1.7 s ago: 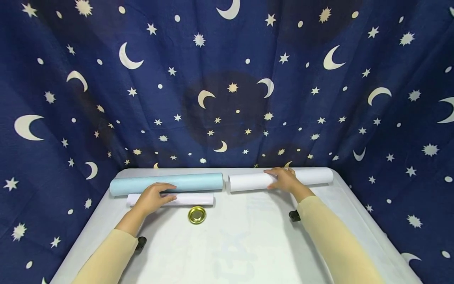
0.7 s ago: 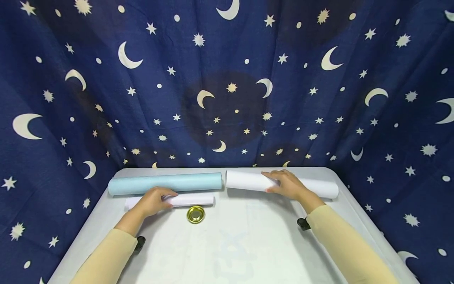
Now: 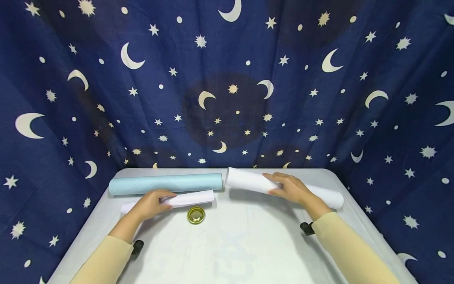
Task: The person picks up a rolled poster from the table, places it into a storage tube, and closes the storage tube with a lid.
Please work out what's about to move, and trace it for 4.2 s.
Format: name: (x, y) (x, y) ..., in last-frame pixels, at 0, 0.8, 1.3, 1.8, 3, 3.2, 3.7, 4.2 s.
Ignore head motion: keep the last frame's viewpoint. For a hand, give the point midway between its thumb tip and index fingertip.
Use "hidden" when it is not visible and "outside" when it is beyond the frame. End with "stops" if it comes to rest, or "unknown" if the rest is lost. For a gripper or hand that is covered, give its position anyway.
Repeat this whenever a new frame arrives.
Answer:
rolled white poster: (170, 202) (173, 195) (177, 195) (184, 195) (196, 190) (197, 190) (201, 191) (205, 193)
left hand: (181, 202) (182, 195) (187, 196) (194, 197) (206, 191) (206, 190) (211, 191) (214, 193)
right hand: (273, 185) (272, 192) (271, 193) (271, 194) (269, 193) (269, 193) (266, 194) (265, 195)

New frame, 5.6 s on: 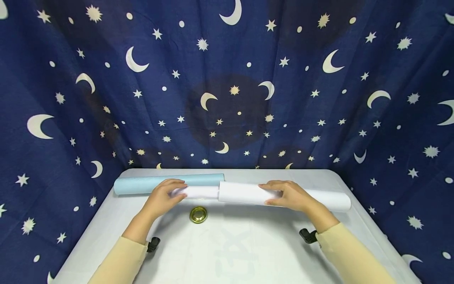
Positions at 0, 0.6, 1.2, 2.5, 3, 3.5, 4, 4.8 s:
left hand: (194, 191) (190, 193) (192, 195) (201, 197) (207, 198) (212, 197) stops

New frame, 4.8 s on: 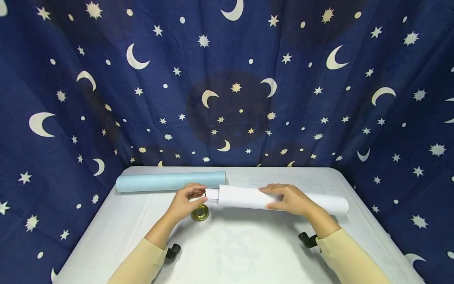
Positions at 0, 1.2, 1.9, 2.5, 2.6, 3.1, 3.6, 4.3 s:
left hand: (214, 194) (224, 196) (219, 198) (212, 200) (212, 200) (210, 204) (210, 209) (210, 215)

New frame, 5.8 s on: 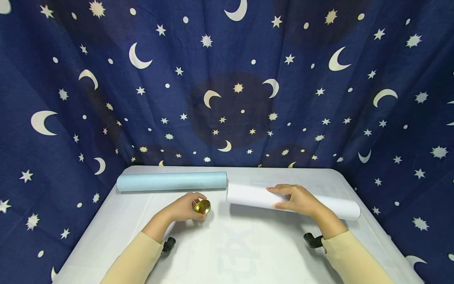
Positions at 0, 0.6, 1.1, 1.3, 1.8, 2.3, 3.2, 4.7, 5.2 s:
white storage tube: (292, 200) (291, 201) (290, 202) (290, 202) (288, 202) (287, 204) (286, 205) (282, 207) (282, 208)
round gold lid: (203, 207) (206, 202) (211, 196) (213, 195) (219, 196) stops
left hand: (213, 210) (216, 204) (220, 197) (222, 196) (226, 196) (229, 198) stops
right hand: (278, 199) (277, 202) (276, 202) (276, 203) (274, 203) (275, 204) (274, 206) stops

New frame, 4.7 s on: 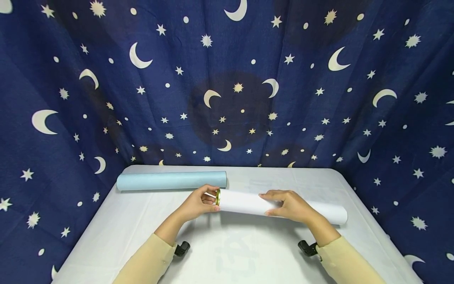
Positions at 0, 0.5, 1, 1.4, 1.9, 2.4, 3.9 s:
left hand: (227, 199) (228, 200) (224, 198) (225, 199) (226, 201) (226, 202) (213, 191)

